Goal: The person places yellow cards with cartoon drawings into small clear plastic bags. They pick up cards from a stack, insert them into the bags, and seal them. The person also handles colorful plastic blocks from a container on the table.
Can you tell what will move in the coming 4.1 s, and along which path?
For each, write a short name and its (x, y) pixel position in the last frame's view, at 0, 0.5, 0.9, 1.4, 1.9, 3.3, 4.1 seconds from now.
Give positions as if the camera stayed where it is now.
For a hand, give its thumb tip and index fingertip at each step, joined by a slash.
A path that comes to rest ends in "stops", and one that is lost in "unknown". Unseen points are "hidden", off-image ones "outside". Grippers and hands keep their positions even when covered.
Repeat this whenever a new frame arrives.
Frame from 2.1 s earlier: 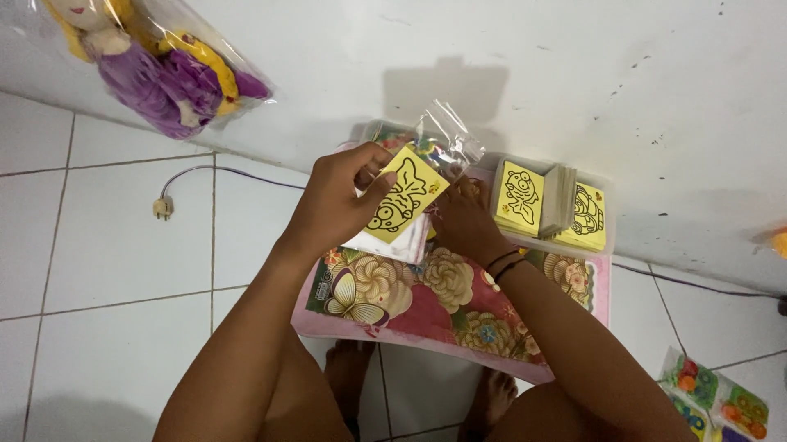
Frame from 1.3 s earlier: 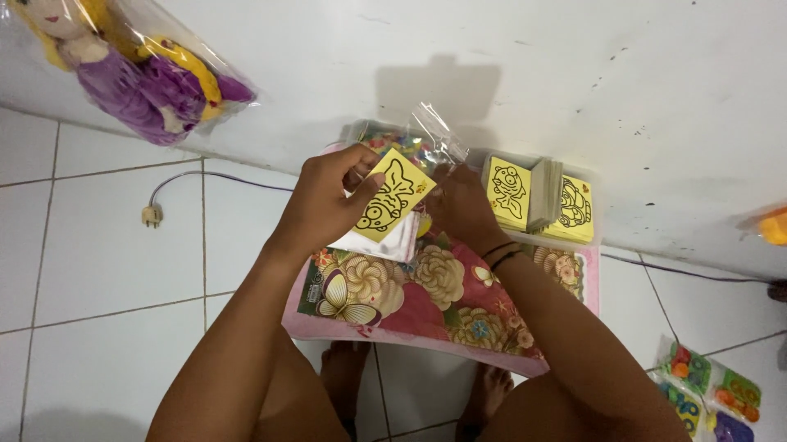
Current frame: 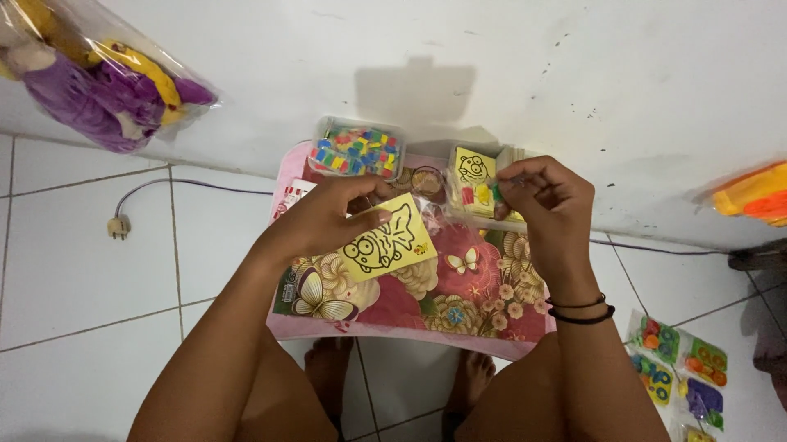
yellow fish drawing card: (387, 238) (399, 244) (399, 245) (405, 245) (405, 252) (435, 219) (437, 225)
small clear plastic bag: (403, 232) (415, 237) (416, 238) (420, 238) (421, 246) (449, 219) (451, 223)
strip of small colorful blocks: (481, 194) (453, 215) (466, 209) (449, 212) (438, 239) (448, 196) (431, 201)
left hand: (382, 216)/(396, 205) (401, 227)/(409, 218) (403, 222)/(410, 218) (406, 220)/(413, 217) (414, 227)/(423, 215) (410, 205)/(409, 190) (414, 190)/(418, 197)
right hand: (505, 183)/(504, 176) (480, 207)/(471, 186) (487, 195)/(485, 174) (473, 209)/(471, 184) (451, 226)/(445, 214) (465, 209)/(468, 204) (453, 209)/(452, 194)

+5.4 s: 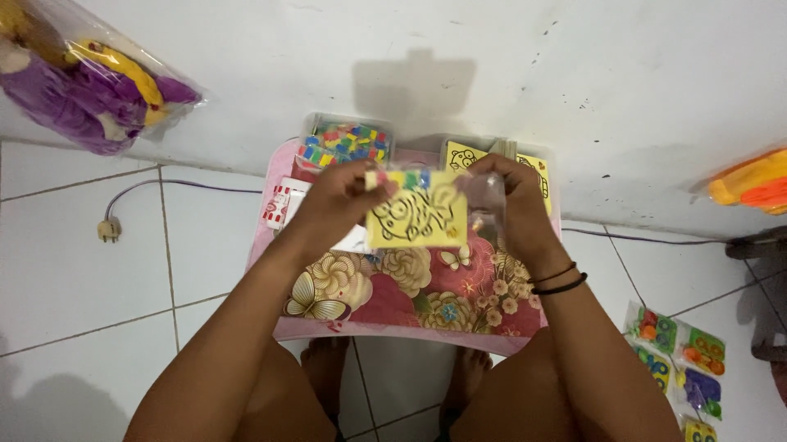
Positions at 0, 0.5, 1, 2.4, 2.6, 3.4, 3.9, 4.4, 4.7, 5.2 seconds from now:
yellow fish drawing card: (416, 210) (381, 168) (383, 177) (386, 182) (384, 182) (399, 194) (398, 184) (400, 189) stops
small clear plastic bag: (432, 209) (397, 161) (398, 171) (400, 178) (400, 178) (416, 190) (416, 182) (418, 185) stops
strip of small colorful blocks: (402, 180) (357, 139) (364, 147) (368, 152) (367, 152) (378, 163) (379, 157) (382, 160) stops
thin wooden stick: hidden hidden hidden hidden hidden (519, 156) (525, 163) (505, 162) (507, 156) (480, 157)
left hand: (395, 184)/(396, 176) (352, 146)/(354, 147) (356, 152)/(329, 173) (355, 159)/(330, 173) (349, 161)/(347, 167) (356, 168)/(361, 171) (353, 164)/(357, 169) (356, 165)/(362, 164) (361, 166)/(368, 163) (370, 168)/(368, 175)
right hand: (456, 182)/(455, 181) (446, 192)/(447, 182) (421, 202)/(441, 204) (453, 177)/(453, 159) (460, 178)/(468, 155) (533, 152)/(528, 161) (539, 157)/(533, 167) (534, 156)/(528, 163) (539, 152)/(533, 158) (492, 177)/(487, 182)

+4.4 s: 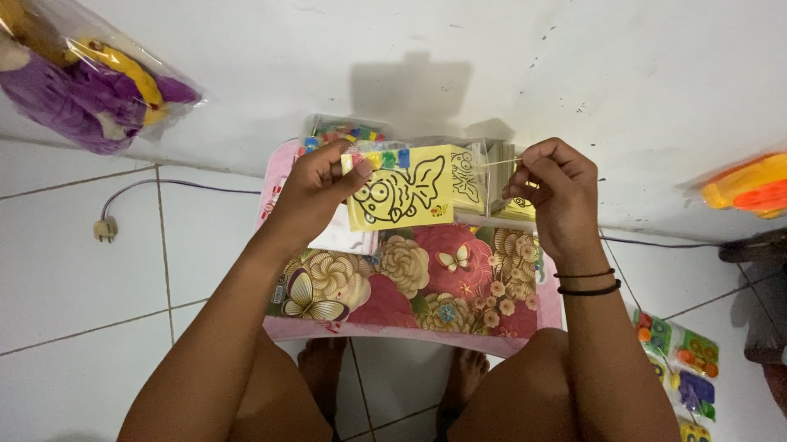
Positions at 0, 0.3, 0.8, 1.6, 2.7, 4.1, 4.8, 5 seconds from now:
yellow fish drawing card: (400, 188) (399, 188) (402, 191) (406, 196) (407, 202) (410, 197) stops
small clear plastic bag: (417, 184) (416, 184) (419, 187) (419, 193) stops
strip of small colorful blocks: (381, 160) (380, 160) (386, 163) (391, 166) (396, 174) stops
thin wooden stick: (503, 162) (504, 157) (478, 157) hidden hidden hidden hidden hidden
left hand: (356, 164)/(362, 163) (361, 165)/(368, 162) (370, 166)/(368, 174) (372, 171)/(376, 160) (381, 176)/(378, 159) (396, 206)/(375, 135) stops
right hand: (532, 156)/(526, 163) (537, 153)/(531, 159) (490, 177)/(485, 182) (457, 207)/(457, 201) (441, 223)/(446, 221) (438, 216)/(442, 212) stops

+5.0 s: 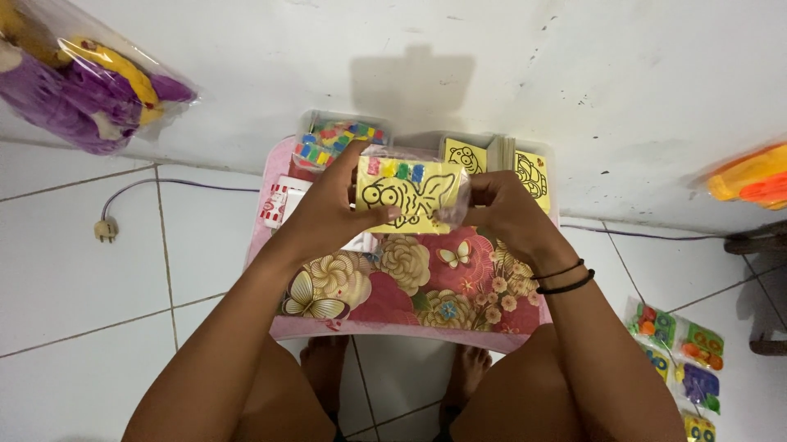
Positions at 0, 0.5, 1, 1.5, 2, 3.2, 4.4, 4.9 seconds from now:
yellow fish drawing card: (408, 195) (396, 177) (384, 156) (423, 171) (426, 225) (446, 217) (430, 200) (436, 192)
small clear plastic bag: (416, 192) (411, 175) (406, 150) (436, 162) (426, 210) (443, 199) (428, 189) (433, 190)
strip of small colorful blocks: (396, 169) (381, 153) (366, 137) (396, 163) (401, 231) (416, 230) (399, 215) (402, 205)
left hand: (395, 204)/(375, 133) (384, 189)/(364, 127) (383, 177)/(360, 122) (394, 185)/(381, 150) (399, 206)/(403, 198) (409, 211)/(421, 159) (395, 184)/(401, 149) (396, 184)/(401, 168)
right hand: (438, 214)/(440, 204) (462, 188)/(463, 196) (502, 161)/(488, 173) (476, 164)/(474, 165) (448, 203)/(446, 199) (469, 172)/(466, 177) (460, 190)/(460, 158) (463, 180)/(458, 163)

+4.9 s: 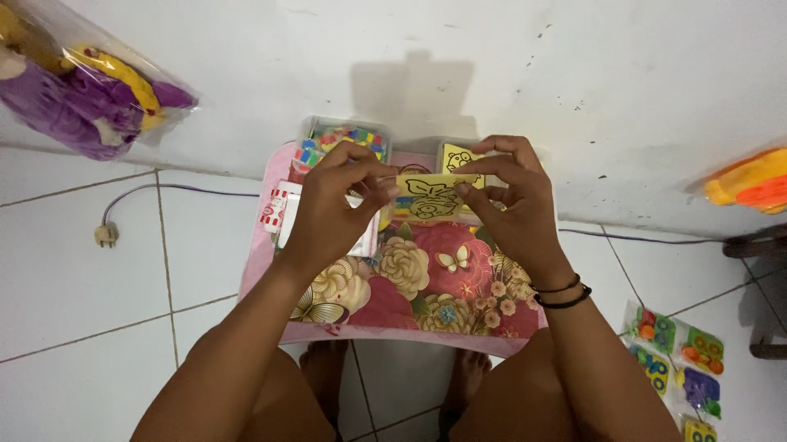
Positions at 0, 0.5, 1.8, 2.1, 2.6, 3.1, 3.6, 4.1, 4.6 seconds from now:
yellow fish drawing card: (434, 196) (434, 212) (502, 187) (580, 191) (644, 242) (562, 296) (540, 294) (540, 289) (537, 287)
small clear plastic bag: (432, 194) (430, 211) (496, 188) (574, 191) (638, 240) (560, 295) (539, 294) (538, 289) (536, 288)
strip of small colorful blocks: (401, 209) (411, 231) (478, 214) (548, 213) (615, 247) (547, 300) (531, 300) stops
left hand: (395, 188)/(400, 173) (394, 197)/(402, 176) (442, 194)/(438, 155) (512, 223)/(508, 190) (545, 255)/(554, 238) (593, 258)/(598, 250) (595, 256)/(598, 251) (588, 258)/(596, 263) (589, 256)/(592, 263)
right hand: (461, 184)/(456, 168) (467, 181)/(468, 146) (537, 189)/(535, 172) (617, 196)/(620, 178) (671, 254)/(676, 242) (577, 298)/(576, 289) (556, 298)/(555, 293) (548, 303)/(548, 291) (543, 308)/(542, 292)

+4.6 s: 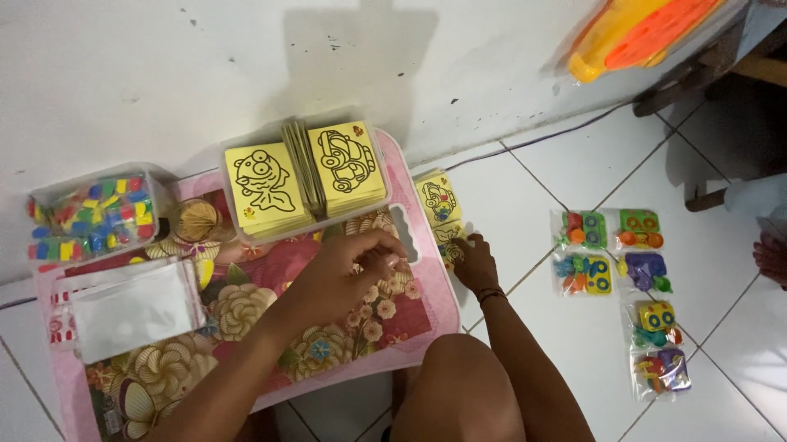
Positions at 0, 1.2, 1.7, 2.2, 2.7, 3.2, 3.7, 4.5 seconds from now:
left hand: (394, 253)/(408, 255) (61, 358)/(96, 338) (76, 359)/(111, 338) (86, 348)/(119, 331) (111, 333)/(134, 318) (106, 336)/(131, 320) (107, 332)/(132, 314) (36, 336)/(42, 277)
right hand: (460, 259)/(455, 242) (173, 336)/(180, 307) (203, 288)/(214, 282) (201, 279)/(216, 270) (214, 278)/(225, 265) (216, 274)/(223, 257) (211, 276)/(218, 268) (137, 288)/(134, 274)

